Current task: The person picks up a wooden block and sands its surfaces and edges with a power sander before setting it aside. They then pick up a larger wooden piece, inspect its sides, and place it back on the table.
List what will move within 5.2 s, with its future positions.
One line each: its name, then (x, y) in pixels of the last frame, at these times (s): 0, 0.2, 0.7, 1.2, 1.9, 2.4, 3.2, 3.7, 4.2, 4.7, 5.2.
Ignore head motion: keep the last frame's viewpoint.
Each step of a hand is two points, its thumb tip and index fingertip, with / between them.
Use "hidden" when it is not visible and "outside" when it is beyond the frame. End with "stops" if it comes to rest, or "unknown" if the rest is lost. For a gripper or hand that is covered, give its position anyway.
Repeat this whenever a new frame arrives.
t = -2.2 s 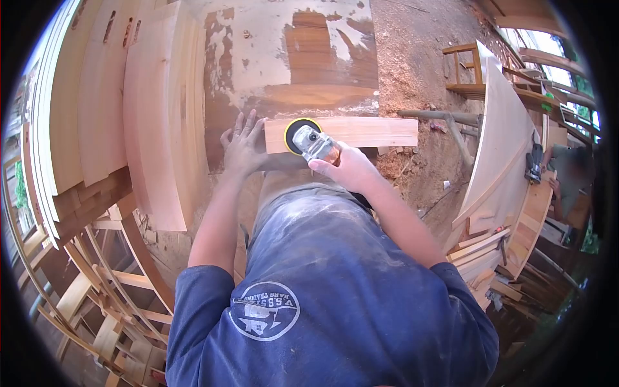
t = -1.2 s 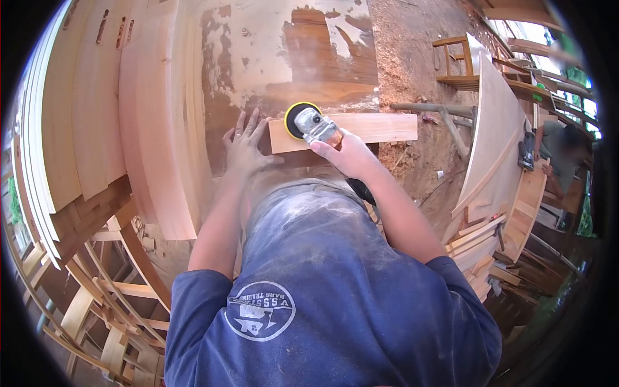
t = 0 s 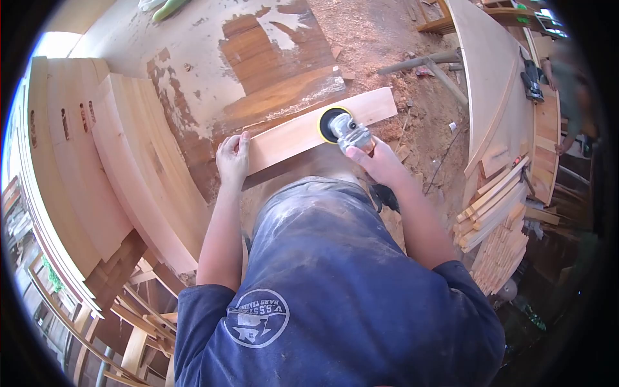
orange and black power sander with yellow disc: (361, 146) (312, 165) (327, 160) (410, 134) (387, 124) (282, 158) (402, 129) (389, 146) (428, 165) (404, 148) (342, 140)
pale wooden block with two mortise slots: (317, 129) (310, 129) (322, 128) (341, 119) (330, 121) (306, 130) (328, 124) (344, 121) (338, 130) (323, 125) (304, 128)
left hand: (244, 134)/(244, 141) (214, 127)/(238, 136) (253, 126)/(249, 132) (287, 125)/(279, 126) (282, 123)/(276, 126) (189, 152)/(199, 151) (298, 132)/(285, 120) (304, 146)/(291, 119) (300, 163)/(290, 127) (291, 145)/(283, 121) (245, 168)/(229, 143)
right hand: (347, 151)/(353, 144) (295, 180)/(316, 159) (309, 171)/(330, 160) (403, 130)/(398, 132) (376, 128)/(378, 123) (264, 181)/(290, 153) (391, 123)/(391, 129) (378, 143)/(382, 145) (434, 154)/(420, 159) (392, 150)/(394, 147) (326, 150)/(335, 140)

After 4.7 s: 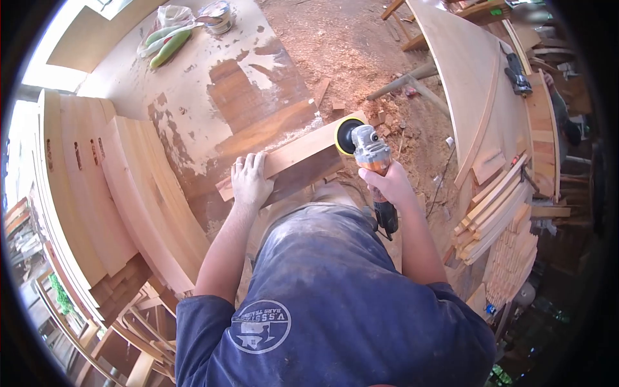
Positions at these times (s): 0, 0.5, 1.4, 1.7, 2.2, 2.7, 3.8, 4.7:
orange and black power sander with yellow disc: (375, 166) (312, 166) (253, 190) (265, 190) (351, 157) (347, 157) (270, 182) (344, 162)
pale wooden block with two mortise slots: (295, 155) (280, 160) (269, 164) (275, 161) (295, 151) (305, 148) (271, 161) (295, 152)
left hand: (273, 177)/(264, 155) (236, 200)/(221, 177) (230, 195)/(219, 178) (231, 200)/(220, 178) (232, 160)/(228, 175) (233, 160)/(229, 174) (189, 179)/(209, 169) (228, 160)/(226, 171)
right hand: (362, 170)/(366, 168) (297, 177)/(309, 168) (237, 204)/(251, 189) (247, 205)/(274, 186) (337, 158)/(344, 160) (331, 160)/(348, 164) (250, 197)/(275, 179) (330, 165)/(339, 165)

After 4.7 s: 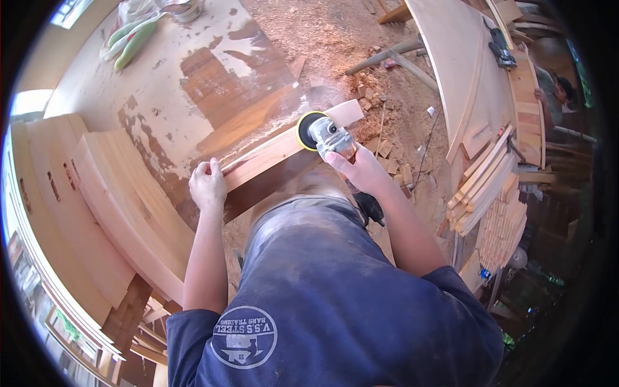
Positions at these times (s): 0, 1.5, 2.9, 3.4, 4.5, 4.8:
orange and black power sander with yellow disc: (340, 151) (373, 133) (370, 136) (349, 139) (363, 65) (392, 76)
left hand: (213, 159)/(212, 171) (211, 160)/(212, 172) (212, 160)/(211, 174) (211, 162)/(211, 178) (387, 142)/(345, 118) unknown
right hand: (327, 156)/(334, 152) (358, 130)/(361, 132) (356, 136)/(356, 137) (333, 151)/(344, 146) (354, 73)/(354, 65) (385, 76)/(380, 77)

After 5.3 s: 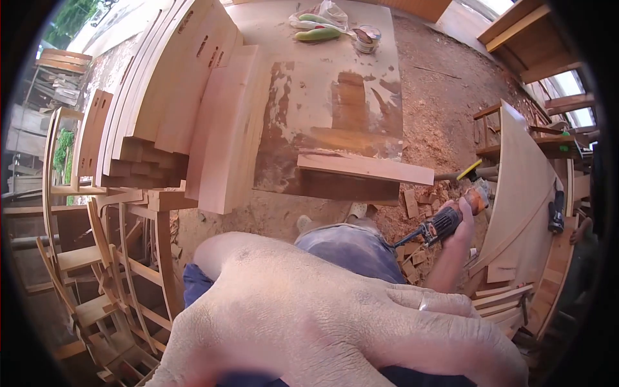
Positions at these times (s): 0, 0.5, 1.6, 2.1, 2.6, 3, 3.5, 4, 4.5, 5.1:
orange and black power sander with yellow disc: (464, 206) (458, 218) (378, 147) (368, 154) stops
pale wooden block with two mortise slots: (366, 168) (366, 168) (307, 259) (258, 284) (151, 278) (111, 249) (77, 204) (73, 134) (80, 131) (80, 131)
left hand: (163, 370)/outside (351, 191)/(351, 165) (312, 279)/(291, 270) (265, 302)/(247, 296) (144, 294)/(154, 276) (109, 263)/(116, 244) (83, 204)/(75, 201) (76, 140)/(67, 133) (79, 137)/(74, 124) (79, 137)/(74, 125)
right hand: (464, 199)/(459, 198) (457, 216)/(449, 215) (373, 152)/(370, 154) (363, 162)/(374, 157) (203, 292)/(185, 268) (144, 276)/(137, 253) (127, 225)/(131, 212) (140, 205)/(153, 196) (145, 208)/(159, 198) (154, 215)/(168, 207)

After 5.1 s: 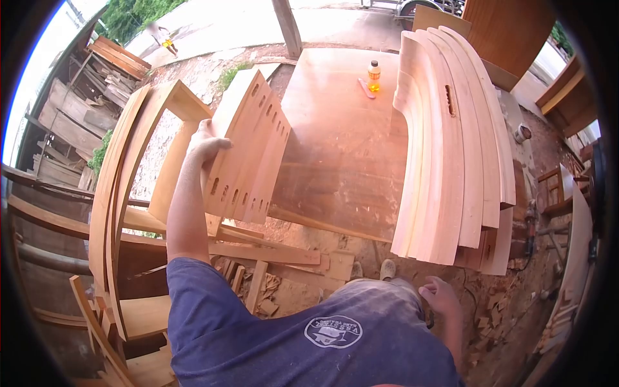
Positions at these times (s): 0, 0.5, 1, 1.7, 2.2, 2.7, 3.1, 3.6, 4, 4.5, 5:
pale wooden block with two mortise slots: (222, 136) (225, 134) (244, 143) (244, 143) (244, 143) (244, 143) (244, 143) (244, 143) (244, 143) hidden hidden
pinkish wooden block with two mortise slots: (478, 214) (478, 214) (478, 214) (483, 211) (476, 209) (478, 232) (466, 259) (476, 290) (522, 288) (552, 265) (554, 231)
left hand: (228, 145)/(208, 121) (227, 137)/(207, 116) (335, 251)/(334, 246) (480, 271)/(481, 233) (472, 250)/(461, 236) (469, 273)/(460, 275) (453, 292)/(442, 289) (481, 293)/(474, 288) (514, 319)/(515, 294) (542, 286)/(548, 267) (548, 257)/(548, 238)
right hand: (422, 290)/(429, 279) (420, 293)/(428, 281) (439, 298)/(443, 287) (492, 338)/(496, 330) (469, 347)/(472, 339) (458, 322)/(462, 310) (454, 314)/(453, 305) (463, 341)/(463, 317) (491, 345)/(493, 336) (506, 331)/(505, 328) (536, 257)/(539, 251)

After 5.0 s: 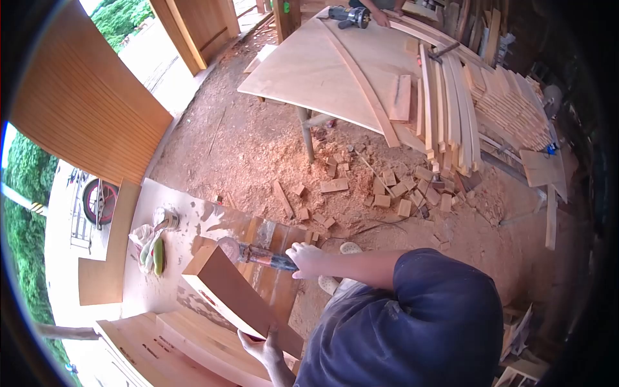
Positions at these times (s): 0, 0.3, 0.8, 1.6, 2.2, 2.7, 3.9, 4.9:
orange and black power sander with yellow disc: (263, 256) (259, 257) (361, 216) (322, 194) (319, 185) (326, 186) (298, 263) (281, 287)
pinkish wooden block with two mortise slots: (242, 300) (242, 312) (265, 246) (285, 252) (285, 252) (285, 252) (284, 262) (284, 262)
left hand: (276, 326)/(249, 318) (277, 332)/(253, 331) (277, 280)/(258, 276) (334, 250)/(306, 225) (360, 232)/(350, 221) (372, 231)/(365, 227) (273, 312)/(255, 308) (276, 307)/(259, 308)
right hand: (296, 276)/(292, 256) (268, 268)/(271, 251) (365, 231)/(371, 213) (328, 208)/(330, 182) (323, 173)/(319, 170) (334, 173)/(328, 173) (294, 280)/(300, 259) (279, 306)/(276, 291)

